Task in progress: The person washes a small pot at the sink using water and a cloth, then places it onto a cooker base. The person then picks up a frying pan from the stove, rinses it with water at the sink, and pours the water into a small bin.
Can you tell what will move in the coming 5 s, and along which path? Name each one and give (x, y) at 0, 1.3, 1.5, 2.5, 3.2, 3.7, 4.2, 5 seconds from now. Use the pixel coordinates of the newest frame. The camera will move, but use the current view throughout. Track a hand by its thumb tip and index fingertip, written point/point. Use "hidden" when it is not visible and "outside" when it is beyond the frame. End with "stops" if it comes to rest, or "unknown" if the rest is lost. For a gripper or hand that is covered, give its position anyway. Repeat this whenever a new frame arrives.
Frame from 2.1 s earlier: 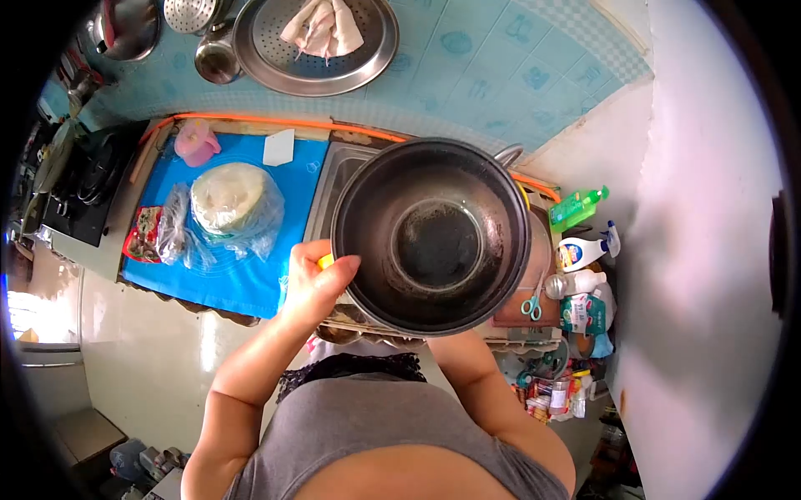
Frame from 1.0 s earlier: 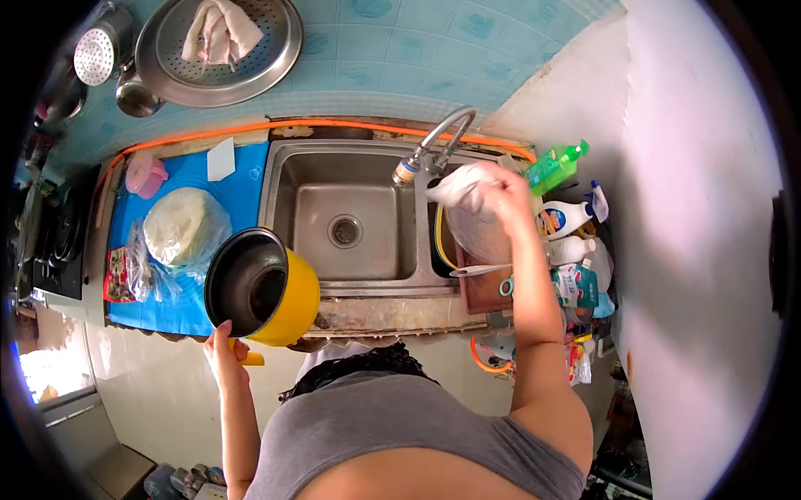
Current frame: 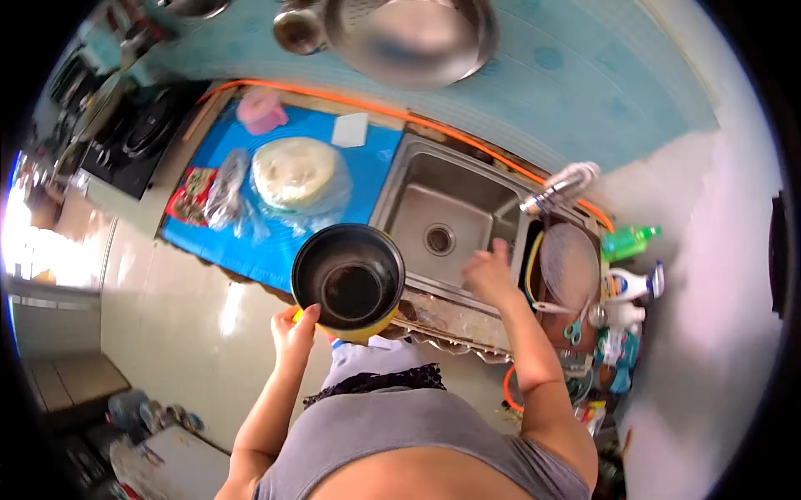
small yellow electric pot: (349, 281) (500, 224) (501, 223) (504, 220) stops
left hand: (314, 305)/(313, 326) (483, 225)/(468, 232) (485, 225)/(468, 232) (488, 221)/(469, 225) (484, 220)/(466, 224) (479, 221)/(470, 227) stops
right hand: (472, 269)/(469, 265) (543, 197)/(544, 192) (543, 194)/(545, 188) (538, 195)/(539, 189) (533, 187)/(538, 177) (533, 185)/(538, 177) (527, 195)/(533, 189) (527, 194)/(536, 192)

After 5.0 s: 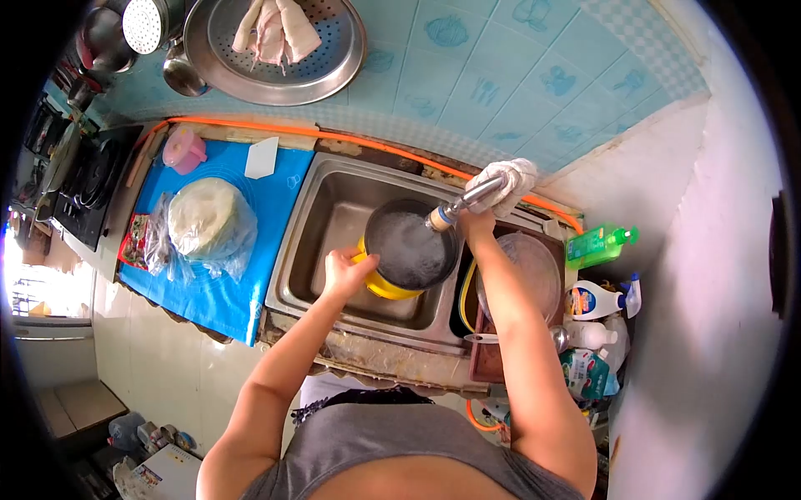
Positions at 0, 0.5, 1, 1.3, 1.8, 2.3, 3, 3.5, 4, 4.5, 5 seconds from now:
small yellow electric pot: (409, 247) (409, 244) (411, 244) (412, 248) (411, 249) (409, 251) (406, 241) (408, 245) (403, 248) (401, 251) (244, 300)
left hand: (375, 258)/(368, 262) (374, 256)/(369, 266) (377, 255)/(368, 268) (378, 260)/(371, 264) (376, 261)/(369, 272) (375, 261)/(370, 265) (374, 251)/(372, 253) (372, 251)/(367, 254) (370, 252)/(361, 263) (367, 256)/(362, 264) (216, 320)/(219, 328)
right hand: (457, 204)/(473, 199) (458, 204)/(472, 198) (460, 204)/(471, 193) (459, 203)/(471, 190) (460, 202)/(471, 193) (461, 203)/(471, 196) (460, 205)/(472, 196) (460, 206)/(474, 198) (463, 204)/(469, 195) (464, 204)/(476, 200) (405, 253)/(408, 251)

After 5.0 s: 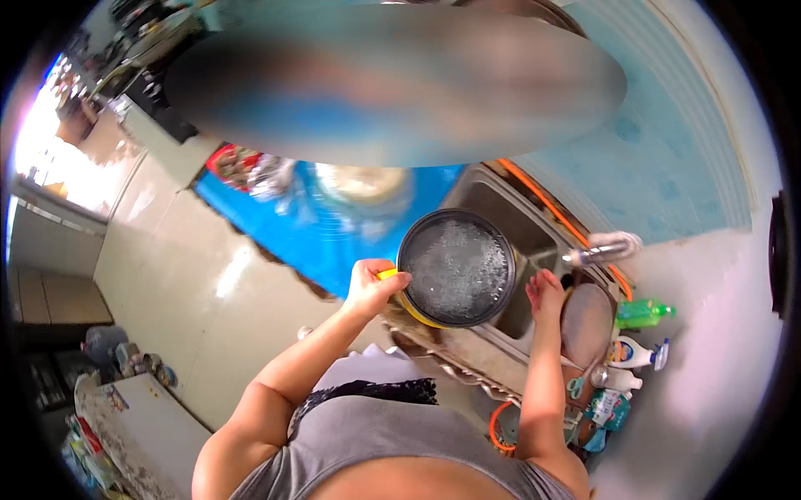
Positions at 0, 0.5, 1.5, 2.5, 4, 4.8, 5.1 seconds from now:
small yellow electric pot: (454, 269) (137, 273) (54, 221) (106, 76) (122, 75) stops
black power cord connector: hidden hidden (82, 105) hidden (106, 91) (109, 92) (114, 94)
left hand: (407, 279)/(398, 287) (121, 304)/(121, 319) (47, 238)/(47, 244) (97, 82)/(98, 86) (112, 85)/(116, 76) stops
right hand: (542, 273)/(544, 272) (244, 246)/(250, 246) (86, 174)/(88, 171) (106, 109)/(109, 105) (114, 99)/(114, 103) stops

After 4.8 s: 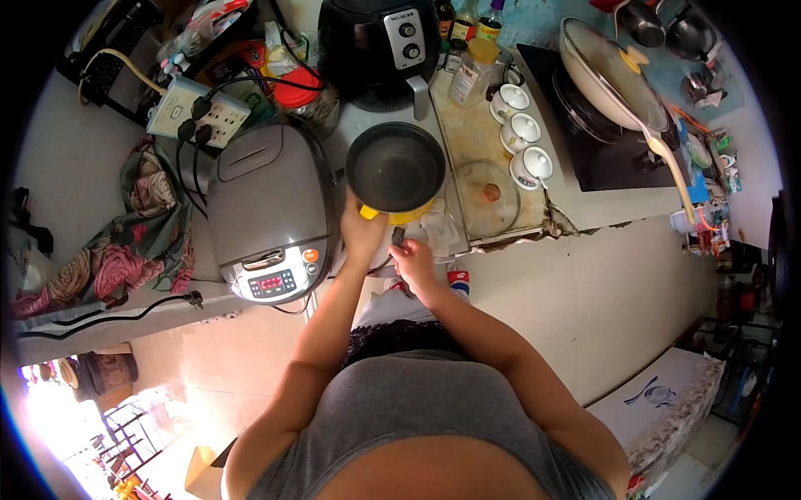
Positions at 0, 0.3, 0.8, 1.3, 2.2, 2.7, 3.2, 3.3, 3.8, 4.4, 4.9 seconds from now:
black power cord connector: (398, 236) (398, 232) (400, 228) (346, 168) (346, 168) (346, 168) (346, 168) (346, 168) (346, 168) (346, 168) hidden
left hand: (385, 205)/(364, 179) (383, 205)/(361, 178) (383, 206)/(367, 183) (388, 203)/(349, 181) (401, 211)/(349, 185) (403, 204)/(349, 182) (401, 206)/(352, 183) (402, 206)/(352, 183) (404, 256)/(384, 224) (568, 294)/(581, 272) (637, 316)/(644, 306)
right hand: (390, 247)/(392, 251) (392, 242)/(393, 249) (393, 232)/(400, 240) (409, 245)/(417, 230) (351, 120)/(362, 137) (338, 152)/(359, 163) (331, 147)/(364, 158) (331, 147)/(364, 158) (490, 230)/(484, 244) (573, 392)/(576, 384) (560, 423)/(561, 418)

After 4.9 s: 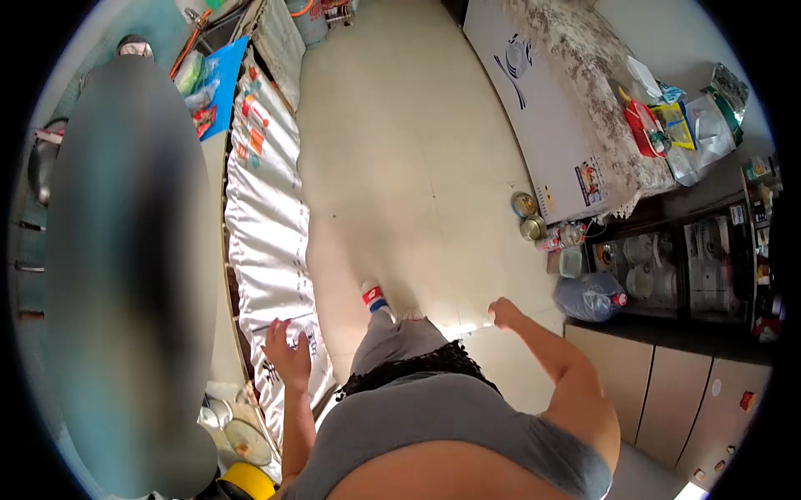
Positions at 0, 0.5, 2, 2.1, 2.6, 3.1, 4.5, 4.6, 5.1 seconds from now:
cream frying pan: (123, 354) (123, 354) (123, 354) (123, 354) (123, 354) (120, 352) (175, 60) (179, 52) (190, 41)
large glass lid with yellow knob: (107, 356) (107, 356) (107, 356) (107, 356) (107, 356) (81, 321) (239, 45) (236, 49) (230, 65)
left hand: (300, 336)/(287, 322) (282, 213)/(277, 202) (215, 130)/(213, 139) (225, 146)/(223, 157) (189, 400)/(195, 391) (126, 365)/(130, 356) (207, 22)/(204, 27) (207, 18)/(204, 24) (211, 8)/(208, 14)
right hand: (494, 320)/(489, 313) (450, 175)/(452, 180) (177, 116)/(175, 121) (159, 130)/(156, 135) (80, 331)/(76, 332) (58, 328)/(57, 313) (226, 35)/(227, 35) (221, 39)/(219, 40) (228, 25)/(224, 28)

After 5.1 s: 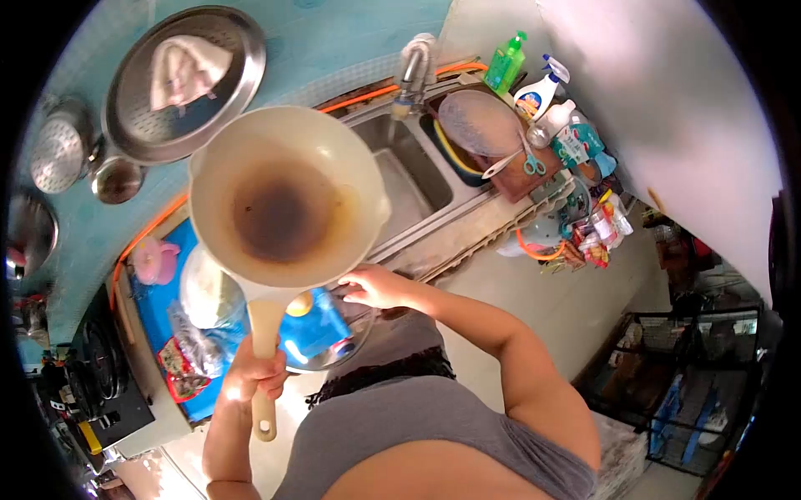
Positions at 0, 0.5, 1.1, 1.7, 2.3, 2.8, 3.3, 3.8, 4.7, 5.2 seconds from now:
cream frying pan: (288, 200) (323, 173) (358, 166) (370, 173) (323, 187) (312, 180) (317, 170) (325, 171) (332, 196) (319, 196)
left hand: (278, 365)/(278, 339) (382, 291)/(367, 285) (423, 241)/(412, 237) (422, 247)/(413, 239) (404, 302)/(385, 286) (399, 323)/(374, 301) (392, 333)/(372, 296) (387, 323)/(374, 296) (381, 310)/(382, 308) (387, 322)/(378, 316)
right hand: (347, 298)/(342, 284) (453, 165)/(450, 158) (407, 110)/(410, 92) (424, 116)/(422, 99) (430, 108)/(422, 101) (435, 207)/(424, 210) (415, 190)/(406, 208) (411, 196)/(409, 196) (413, 206)/(413, 212) (407, 212)/(406, 218)

